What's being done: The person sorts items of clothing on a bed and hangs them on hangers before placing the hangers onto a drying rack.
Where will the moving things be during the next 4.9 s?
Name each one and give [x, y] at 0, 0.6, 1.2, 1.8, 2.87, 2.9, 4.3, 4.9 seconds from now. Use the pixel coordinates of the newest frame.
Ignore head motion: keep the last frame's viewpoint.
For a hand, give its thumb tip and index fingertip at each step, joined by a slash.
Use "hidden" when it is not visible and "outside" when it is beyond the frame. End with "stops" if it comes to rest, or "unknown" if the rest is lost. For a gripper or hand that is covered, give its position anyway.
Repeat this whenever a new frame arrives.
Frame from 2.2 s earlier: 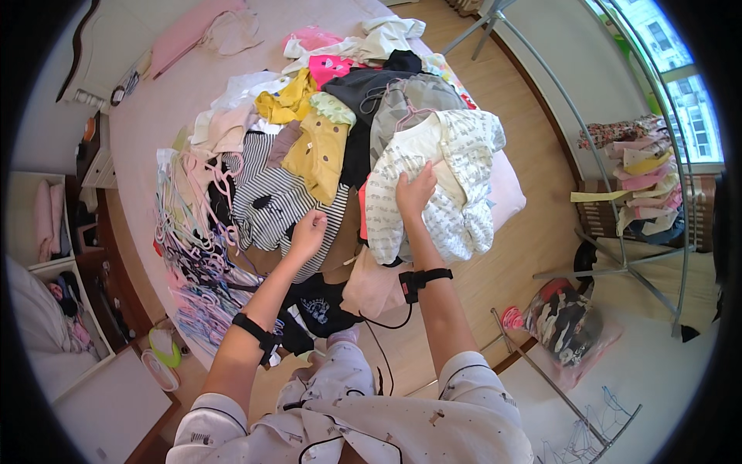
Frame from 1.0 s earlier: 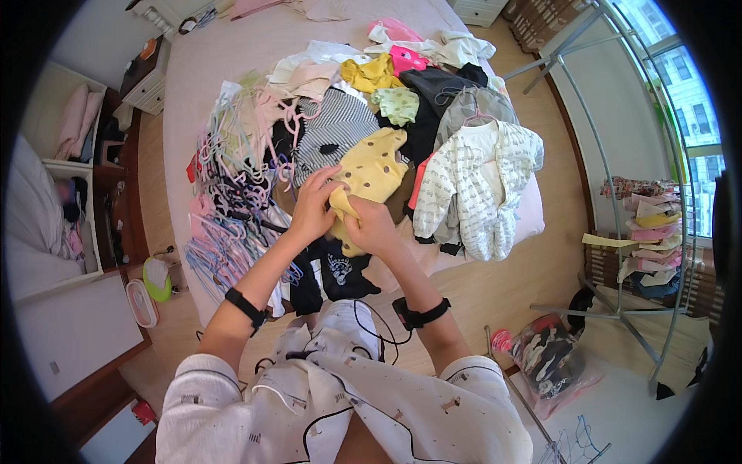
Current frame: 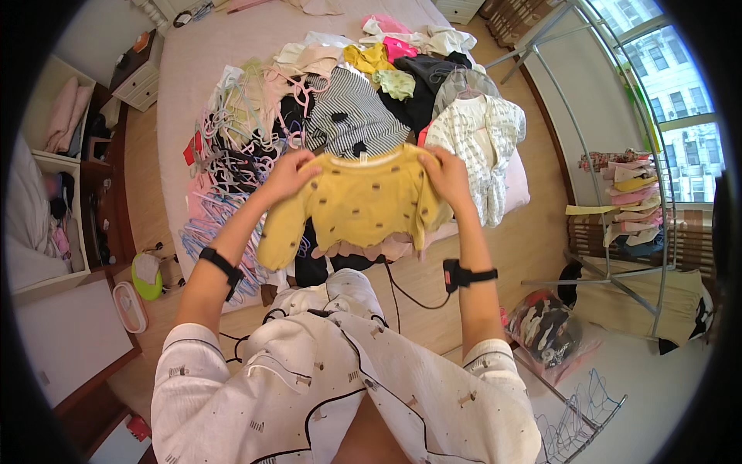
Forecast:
yellow polka-dot top: [362, 203] [368, 188] stops
thin whitish hanger: hidden hidden hidden hidden hidden hidden [273, 146] [285, 165]
left hand: [318, 170]/[315, 167] [278, 236]/[279, 236] [257, 282]/[260, 281] [252, 271]/[252, 266] [247, 247]/[247, 248] [246, 246]/[246, 248] [254, 196]/[256, 195] [250, 175]/[257, 172]
right hand: [424, 159]/[426, 152] [359, 218]/[357, 210] [306, 241]/[302, 233] [274, 215]/[273, 210] [273, 223]/[270, 219] [273, 216]/[270, 212] [322, 92]/[316, 103] [335, 166]/[325, 172]

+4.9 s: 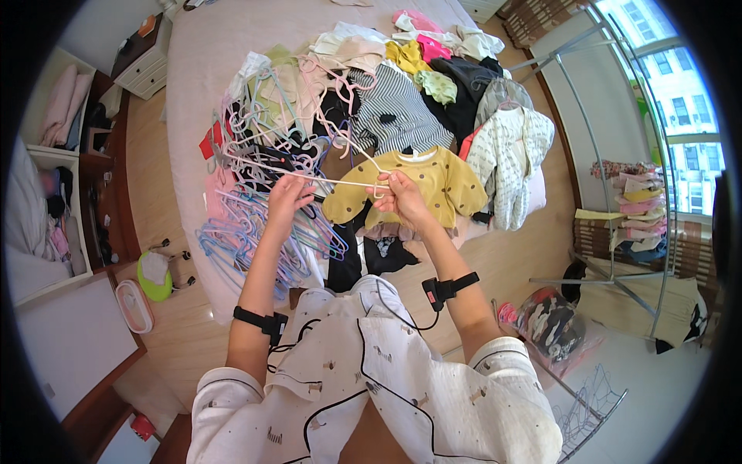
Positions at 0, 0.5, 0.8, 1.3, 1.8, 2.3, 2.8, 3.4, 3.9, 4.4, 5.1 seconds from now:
yellow polka-dot top: [412, 186] [412, 186] [412, 186] [397, 182] [413, 184] [428, 189] [419, 207] [427, 193] [486, 198] [488, 206] [500, 241]
thin whitish hanger: [339, 168] [407, 216] [419, 256] [402, 270] [399, 271] [419, 244] [421, 252] [452, 242] [512, 230] [513, 224] [522, 226]
left hand: [299, 178]/[305, 175] [350, 210]/[352, 211] [389, 229]/[390, 226] [389, 233]/[394, 219] [398, 210]/[403, 201] [411, 218]/[408, 202] [415, 213]/[420, 202] [413, 214]/[434, 199] [397, 183]/[390, 173] [389, 208]/[402, 199] [405, 272]/[413, 269]
right hand: [393, 173]/[381, 178] [469, 242]/[461, 239] [467, 284]/[459, 282] [445, 298]/[439, 298] [443, 293]/[436, 294] [469, 260]/[458, 261] [489, 241]/[476, 246] [549, 259]/[523, 249] [598, 310]/[586, 293] [593, 302]/[582, 289] [588, 309]/[578, 296]

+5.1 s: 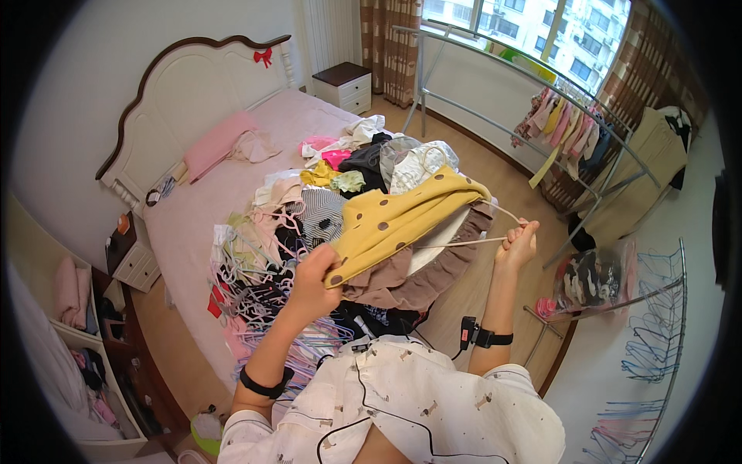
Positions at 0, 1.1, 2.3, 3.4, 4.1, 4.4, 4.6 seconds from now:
yellow polka-dot top: [406, 232] [366, 208] [374, 250] [394, 238] [393, 265] [377, 276] [372, 278]
thin whitish hanger: [435, 218] [398, 215] [387, 214] [315, 208] [345, 251] [326, 247] [317, 246]
left hand: [337, 276]/[335, 268] [301, 197]/[300, 184] [309, 222]/[304, 231] [303, 210]/[310, 213] [331, 257]/[325, 249] [313, 246]/[306, 240] [303, 248]/[296, 242]
right hand: [538, 221]/[523, 222] [441, 264]/[459, 219] [453, 266]/[471, 218] [511, 235]/[511, 223] [479, 223]/[470, 210] [427, 223]/[418, 231] [431, 231]/[428, 225]

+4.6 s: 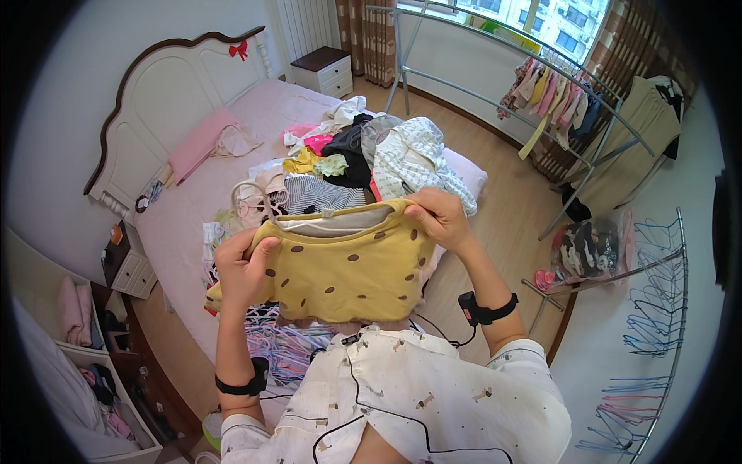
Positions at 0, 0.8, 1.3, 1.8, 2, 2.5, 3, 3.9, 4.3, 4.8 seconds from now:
yellow polka-dot top: [342, 267] [370, 256] [392, 235] [424, 209] [439, 202] [447, 161] [405, 164] stops
thin whitish hanger: [284, 238] [354, 215] [385, 196] [434, 169] [448, 161] [434, 134] [380, 141] stops
left hand: [275, 240]/[269, 235] [307, 239]/[302, 238] [328, 237]/[314, 243] [394, 221]/[380, 226] [418, 211]/[405, 216] [417, 188]/[413, 186] [352, 241]/[352, 241] [331, 254]/[330, 254] [315, 259]/[316, 259] [325, 214]/[331, 216]
right hand: [408, 212]/[405, 205] [404, 212]/[407, 204] [429, 200]/[433, 188] [420, 201]/[440, 176] [433, 188]/[448, 173] [432, 135]/[431, 127] [372, 169]/[376, 156] [343, 236]/[343, 228] [315, 234]/[316, 226] [349, 234]/[345, 230]

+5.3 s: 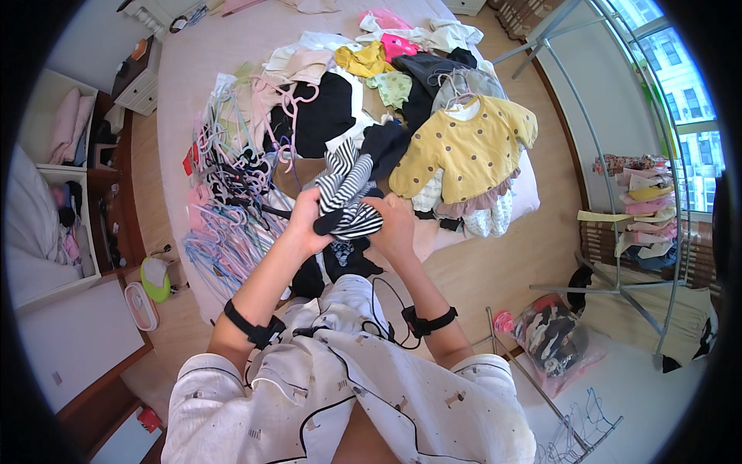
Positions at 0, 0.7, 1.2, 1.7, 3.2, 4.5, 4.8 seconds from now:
black-and-white striped top: [350, 191] [240, 308] [223, 289] [234, 254] [212, 221] [178, 200] [196, 247]
thick pink hanger: [282, 114] [282, 114] [282, 114] [282, 114] [292, 96] [193, 301] [173, 275]
left hand: [331, 185]/[351, 184] [240, 285]/[240, 273] [227, 282]/[220, 259] [230, 250]/[226, 237] [203, 241]/[206, 232] [167, 212]/[169, 191] [172, 247]/[172, 224]
right hand: [371, 222]/[368, 195] [231, 300]/[226, 287] [243, 269]/[234, 257] [253, 228]/[248, 216] [319, 118]/[319, 120] [266, 272]/[271, 263] [267, 261]/[275, 253]

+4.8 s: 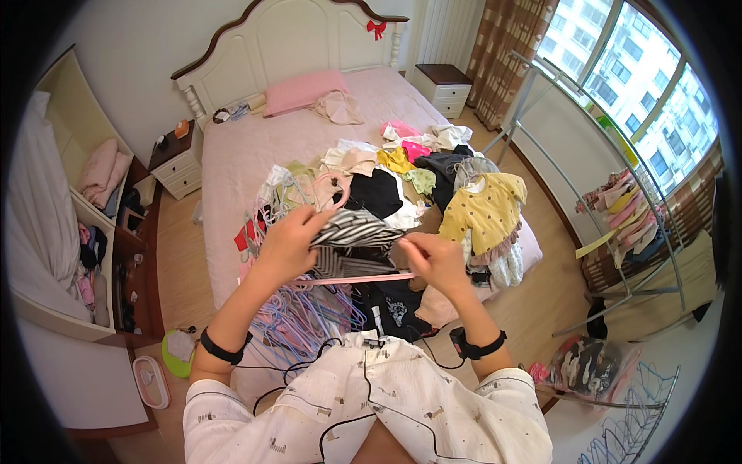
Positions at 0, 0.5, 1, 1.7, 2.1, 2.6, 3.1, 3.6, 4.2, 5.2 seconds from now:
black-and-white striped top: [348, 238] [355, 228] [367, 228] [373, 210] [365, 226] [369, 235] [374, 240] [370, 261] [360, 283] [355, 261]
thick pink hanger: [334, 249] [395, 231] [397, 230] [394, 214] [389, 201] [394, 213] [404, 219] [374, 243] [330, 257] [302, 221]
left hand: [315, 244]/[332, 217] [271, 234]/[270, 222] [333, 267]/[336, 232] [349, 240]/[354, 225] [360, 285]/[362, 266] [291, 182]/[301, 202] [289, 201]/[291, 231] [323, 235]/[317, 238] [329, 256]/[328, 249] [301, 217]/[298, 211]
right hand: [406, 244]/[409, 241] [470, 238]/[471, 237] [457, 245]/[455, 245] [459, 244]/[463, 241] [467, 243]/[469, 236] [476, 256]/[476, 247] [483, 260]/[484, 252] [462, 269]/[461, 259] [441, 264]/[437, 253] [450, 308]/[441, 303]

